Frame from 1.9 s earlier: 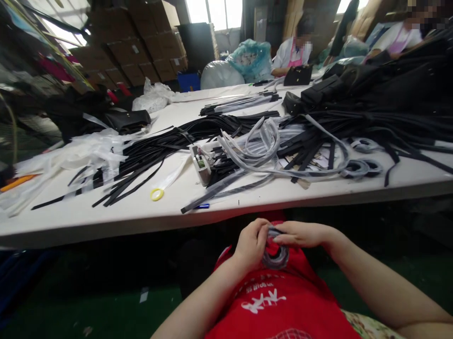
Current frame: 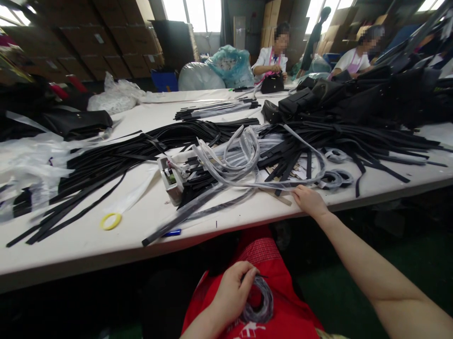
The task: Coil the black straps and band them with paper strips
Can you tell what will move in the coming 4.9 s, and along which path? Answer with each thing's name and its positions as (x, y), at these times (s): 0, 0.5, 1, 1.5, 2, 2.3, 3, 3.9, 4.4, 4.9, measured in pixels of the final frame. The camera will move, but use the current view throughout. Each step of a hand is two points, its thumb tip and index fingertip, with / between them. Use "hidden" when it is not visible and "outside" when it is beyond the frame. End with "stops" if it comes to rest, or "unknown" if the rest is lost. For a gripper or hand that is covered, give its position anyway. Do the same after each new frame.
black strap in clear sleeve: (258, 299) (259, 300) (260, 301) (261, 301) (262, 302) (263, 305) (262, 305) (261, 305) (258, 288) (256, 305)
paper strip: hidden hidden (267, 195) (272, 196) (264, 198) (266, 196) (242, 263) (251, 258) (264, 271) (280, 287)
paper strip: hidden hidden hidden hidden hidden hidden hidden (245, 261) (265, 197) (268, 198)
right hand: (295, 194)/(294, 196) (295, 220)/(289, 219) (280, 201)/(282, 203) (276, 201)/(275, 202) (277, 200)/(276, 202) (277, 196)/(276, 200) (265, 274)/(261, 277) (270, 251)/(272, 256) (276, 197)/(274, 197) (292, 285)/(294, 289)

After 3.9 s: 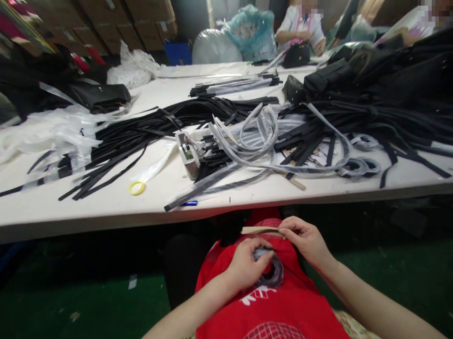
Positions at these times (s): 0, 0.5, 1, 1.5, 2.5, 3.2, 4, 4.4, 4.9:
black strap in clear sleeve: (269, 268) (266, 255) (264, 268) (264, 268) hidden (279, 282) (274, 283) (276, 282) (260, 263)
paper strip: (262, 230) (275, 241) (290, 255) (271, 265) hidden hidden (272, 253) (267, 262) (260, 248)
paper strip: (256, 232) (279, 178) (281, 180) stops
left hand: (270, 253)/(272, 249) (265, 252)/(268, 250) (257, 234)/(268, 249) (259, 239)/(270, 248) unknown
right hand: (282, 226)/(282, 230) (290, 179)/(288, 179) (302, 254)/(303, 258) (287, 277)/(293, 285) unknown

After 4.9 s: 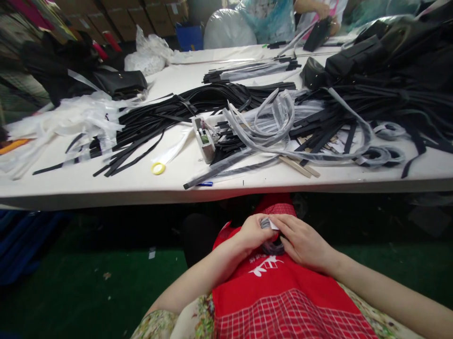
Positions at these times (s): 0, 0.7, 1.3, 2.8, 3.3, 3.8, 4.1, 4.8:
black strap in clear sleeve: (272, 237) (218, 235) (216, 231) (217, 193) (271, 173) (451, 131) (451, 119) (451, 119)
black strap in clear sleeve: (304, 156) (304, 156) (304, 156) (304, 156) (304, 156) (304, 156) (315, 150) (313, 194)
paper strip: (272, 224) (239, 216) (240, 221) (220, 199) (251, 180) hidden hidden hidden
left hand: (280, 234)/(277, 229) (241, 220)/(242, 213) (240, 228)/(241, 218) (225, 201)/(218, 190) unknown
right hand: (285, 237)/(268, 220) (223, 144)/(220, 144) (208, 150)/(209, 154) (221, 201)/(222, 207) (254, 203)/(243, 194) (412, 144)/(424, 145) (321, 146)/(320, 138) (343, 201)/(330, 188)

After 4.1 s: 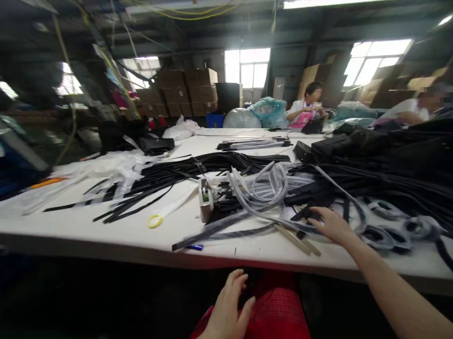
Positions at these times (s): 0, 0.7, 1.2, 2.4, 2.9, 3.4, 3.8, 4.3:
black strap in clear sleeve: (304, 227) (298, 285) outside (286, 328) (303, 320) (278, 312) (293, 318) (353, 296)
left hand: (247, 300)/(248, 279) (256, 268)/(262, 268) outside (246, 335)/outside (231, 330)/outside (221, 223)/(225, 228) (251, 240)/(258, 242) (270, 324)/(259, 330)
right hand: (316, 218)/(315, 209) (348, 301)/(326, 278) outside (300, 334)/(302, 336) (321, 323)/(327, 330) outside/(277, 336) outside/(285, 329) (370, 293)/(372, 310)

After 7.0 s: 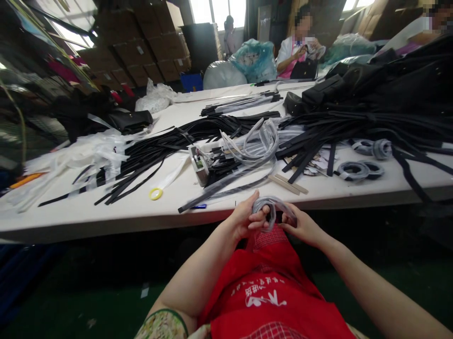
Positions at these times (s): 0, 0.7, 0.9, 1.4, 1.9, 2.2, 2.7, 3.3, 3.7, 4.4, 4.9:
black strap in clear sleeve: (270, 207) (269, 216) (269, 228) (256, 209) (257, 237) (257, 221) (267, 266) stops
paper strip: hidden hidden hidden hidden hidden hidden hidden hidden hidden (280, 185) (289, 169)
left hand: (254, 193)/(266, 213) (272, 216)/(260, 225) (270, 222)/(256, 242) (245, 193)/(259, 203) (262, 217)/(263, 220) (243, 206)/(253, 209) (266, 242)/(271, 248) (265, 239)/(270, 247) (267, 238)/(271, 247) (268, 239)/(272, 247) (263, 237)/(270, 247)
right hand: (279, 225)/(277, 207) (275, 221)/(277, 229) (273, 229)/(284, 235) (262, 205)/(254, 219) (258, 229)/(256, 232) (258, 221)/(255, 217) (269, 243)/(268, 245) (283, 191)/(282, 192) (284, 189)/(283, 191) (284, 190)/(284, 192) (292, 181)/(290, 180)

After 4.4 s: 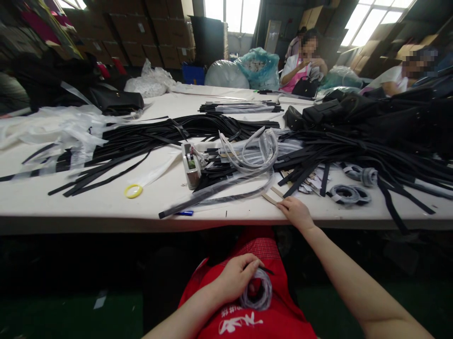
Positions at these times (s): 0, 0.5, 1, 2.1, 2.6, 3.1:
black strap in clear sleeve: (256, 289) (254, 291) (256, 290) (261, 300) (259, 294) (260, 299)
paper strip: (275, 199) (289, 185) (265, 284) (264, 266) (261, 267) (259, 274)
left hand: (261, 261)/(262, 270) (256, 259)/(260, 269) (256, 254)/(266, 271) (264, 279)/(269, 286) (258, 272)/(257, 279) (257, 279)/(254, 268)
right hand: (279, 204)/(278, 206) (291, 198)/(287, 196) (265, 287)/(278, 294) (255, 255)/(255, 268) (262, 258)/(258, 267) (257, 277)/(257, 278)

